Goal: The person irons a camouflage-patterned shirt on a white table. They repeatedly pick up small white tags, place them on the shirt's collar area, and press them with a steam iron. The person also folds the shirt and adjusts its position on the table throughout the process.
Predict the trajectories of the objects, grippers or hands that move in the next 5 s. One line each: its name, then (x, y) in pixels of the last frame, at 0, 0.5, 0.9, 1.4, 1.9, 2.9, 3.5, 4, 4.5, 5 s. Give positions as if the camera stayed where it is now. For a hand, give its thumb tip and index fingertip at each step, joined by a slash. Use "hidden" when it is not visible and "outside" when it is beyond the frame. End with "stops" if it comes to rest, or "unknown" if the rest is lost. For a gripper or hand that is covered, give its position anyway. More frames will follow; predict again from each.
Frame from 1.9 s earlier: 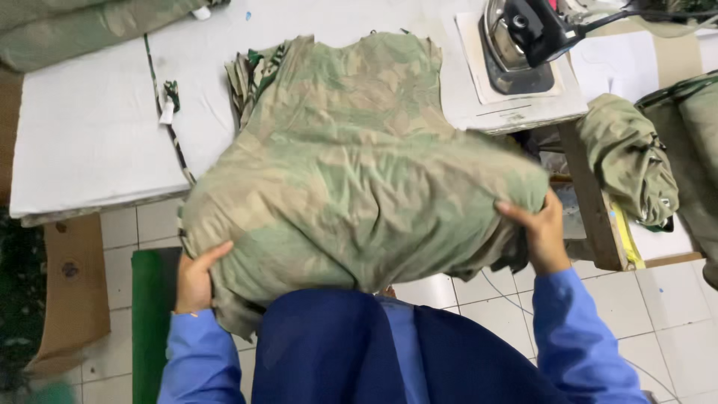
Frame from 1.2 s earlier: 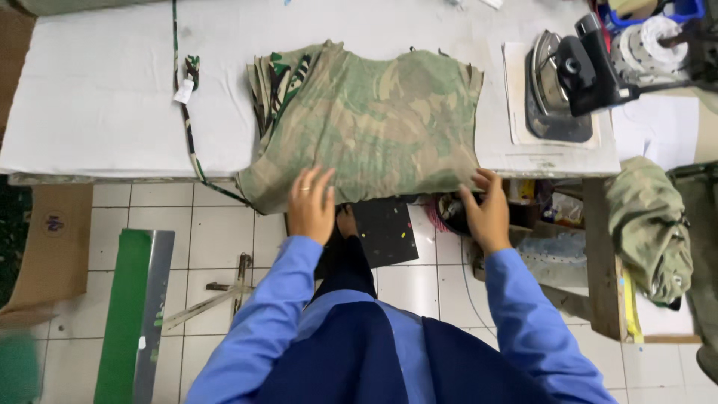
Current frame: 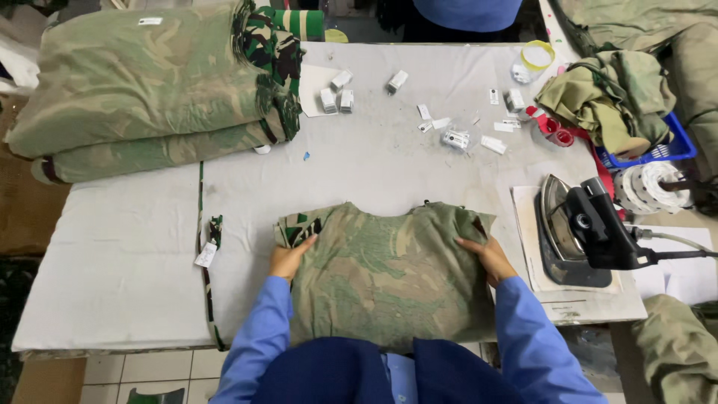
stack of camouflage shirt panels: (387, 281) (402, 356) (423, 323) (391, 259) (390, 255) (392, 305) (397, 299) (392, 297) (392, 275) (393, 248)
left hand: (321, 236)/(303, 240) (270, 398)/(288, 369) (273, 340)/(279, 317) (322, 207)/(304, 208) (320, 204)/(307, 202) (320, 286)/(328, 278) (379, 295)/(382, 269) (399, 314)/(393, 297) (356, 295)/(351, 289) (335, 185)/(327, 183)
right hand: (453, 237)/(466, 224) (522, 373)/(532, 340) (565, 319)/(591, 287) (458, 210)/(478, 196) (450, 156)/(464, 153) (479, 273)/(489, 251) (407, 311)/(407, 287) (410, 304)/(415, 296) (468, 281)/(467, 291) (451, 182)/(454, 183)

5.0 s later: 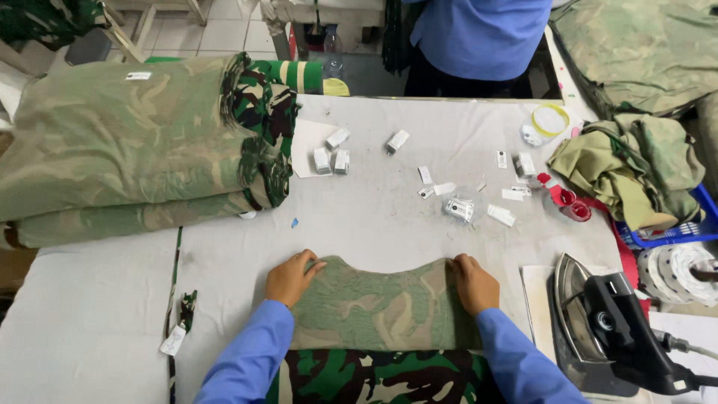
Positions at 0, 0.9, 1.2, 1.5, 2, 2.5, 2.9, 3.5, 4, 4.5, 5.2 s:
small white tag: hidden hidden hidden hidden (470, 212) (474, 216) (380, 326) (365, 294) (388, 297) stops
left hand: (322, 267)/(314, 262) (353, 313)/(361, 283) (350, 288)/(352, 260) (349, 290)/(352, 261) (336, 302)/(327, 269) (335, 312)/(332, 293) (374, 320)/(372, 300) (362, 298)/(331, 269) (376, 303)/(336, 265) stops
right hand: (452, 264)/(455, 264) (431, 309)/(431, 275) (442, 264)/(445, 269) (443, 256)/(442, 246) (465, 216)/(466, 210) (464, 217)/(469, 208) (391, 330)/(391, 316) (372, 297)/(394, 283) (397, 304)/(424, 289) stops

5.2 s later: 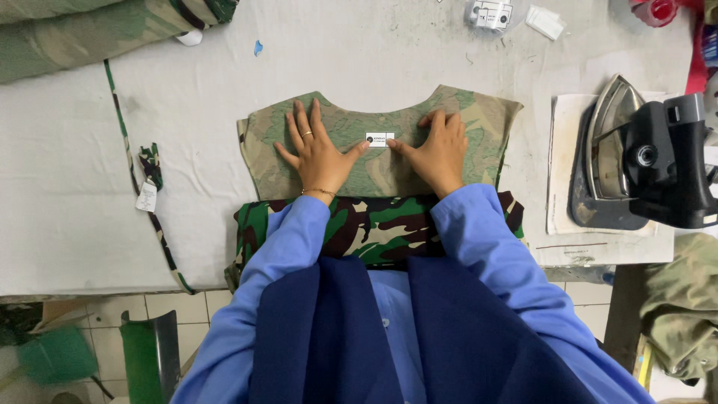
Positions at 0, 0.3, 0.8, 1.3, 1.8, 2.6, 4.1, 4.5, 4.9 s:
black steam iron: (651, 156) (651, 156) (622, 139) (365, 127) (634, 176) (641, 173) stops
small white tag: hidden hidden hidden hidden hidden hidden outside (381, 150) (393, 146)
left hand: (365, 147)/(315, 103) (364, 145)/(319, 101) (162, 141)/(121, 124) (159, 95)/(140, 68) (175, 162)/(171, 144) (301, 208)/(303, 204) (294, 119)/(248, 95) (374, 151)/(370, 153) (321, 114)/(316, 104)
right hand: (390, 148)/(426, 128) (402, 140)/(433, 124) (609, 102)/(649, 107) (326, 133)/(355, 102) (653, 126)/(669, 149) (463, 225)/(462, 208) (496, 3)/outside (381, 150)/(388, 143) (396, 148)/(399, 133)

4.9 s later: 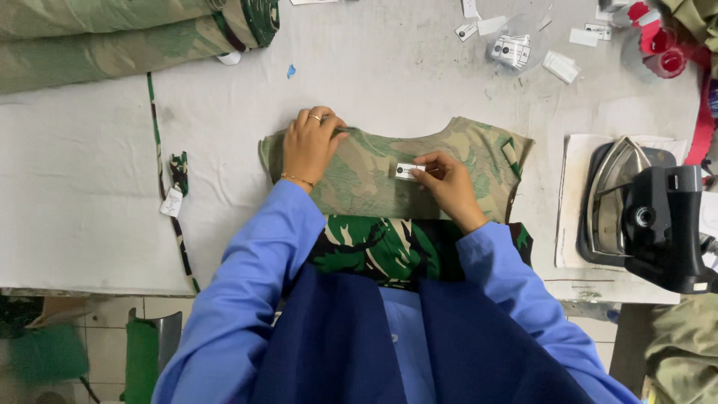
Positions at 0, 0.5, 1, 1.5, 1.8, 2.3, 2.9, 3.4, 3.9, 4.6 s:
black steam iron: (648, 217) (648, 217) (648, 217) (648, 217) (648, 217) (648, 217) (648, 217) (648, 217) (462, 172) (636, 211)
small white tag: (409, 172) (399, 166) stops
left hand: (343, 137)/(339, 128) (357, 149)/(350, 121) (339, 136)/(338, 132) (335, 127)/(332, 125) (349, 144)/(349, 131) (383, 173)/(341, 122) (383, 174)/(343, 124) (347, 155)/(305, 118) (256, 156)/(242, 136) (225, 177)/(222, 162)
right hand: (412, 174)/(417, 160) (406, 168)/(413, 154) (424, 165)/(431, 157) (428, 165)/(435, 158) (428, 166)/(436, 160) (412, 170)/(436, 156) (409, 171)/(436, 156) (609, 155)/(667, 145) (432, 190)/(444, 146) (647, 162)/(671, 186)

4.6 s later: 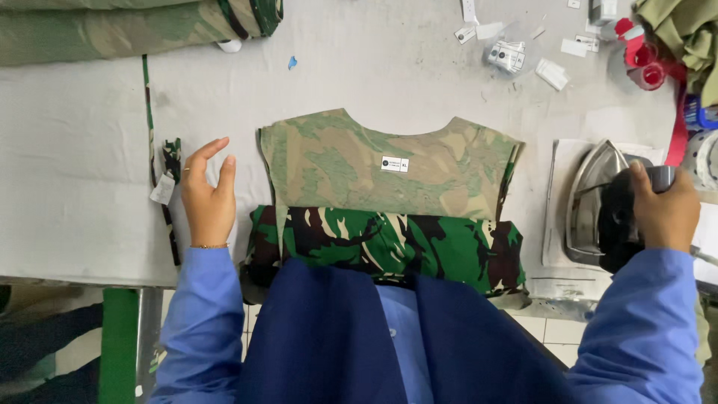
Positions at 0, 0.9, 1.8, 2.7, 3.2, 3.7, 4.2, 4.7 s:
small white tag: hidden hidden hidden (508, 45) (399, 162) stops
left hand: (228, 159)/(225, 143) (327, 203)/(328, 199) (369, 200)/(372, 175) (306, 150)/(295, 130) (369, 167)/(338, 126) (380, 168)/(338, 114) (381, 166)/(341, 114) (309, 141)/(285, 109)
right hand: (634, 163)/(655, 187) (442, 241)/(439, 222) (428, 194)/(427, 184) (510, 53)/(511, 41) (408, 164)/(422, 149) (400, 167)/(427, 150) (400, 166)/(428, 154) (655, 175)/(671, 190)

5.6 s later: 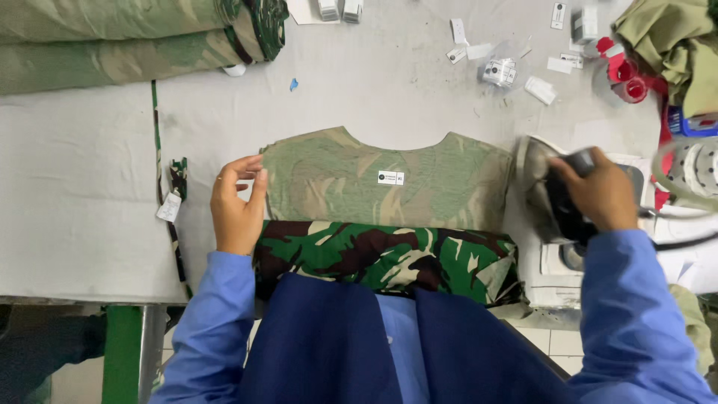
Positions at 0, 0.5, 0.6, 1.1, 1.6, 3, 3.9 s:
stack of camouflage shirt panels: (385, 219) (384, 222) (384, 228) (390, 219) (396, 221) (400, 214) (400, 214)
black steam iron: (563, 193) (625, 223) stops
small white tag: hidden hidden hidden hidden hidden (505, 68) (518, 56)
left hand: (261, 175)/(259, 161) (357, 209)/(359, 197) (383, 247)/(383, 240) (305, 206)/(303, 202) (320, 143)/(312, 141) (313, 163)/(303, 141) (315, 168)/(306, 147)
right hand: (551, 160)/(578, 169) (407, 277)/(408, 259) (400, 269)/(406, 265) (478, 226)/(474, 204) (473, 154)/(480, 148) (502, 76)/(511, 62) (509, 64)/(519, 46)

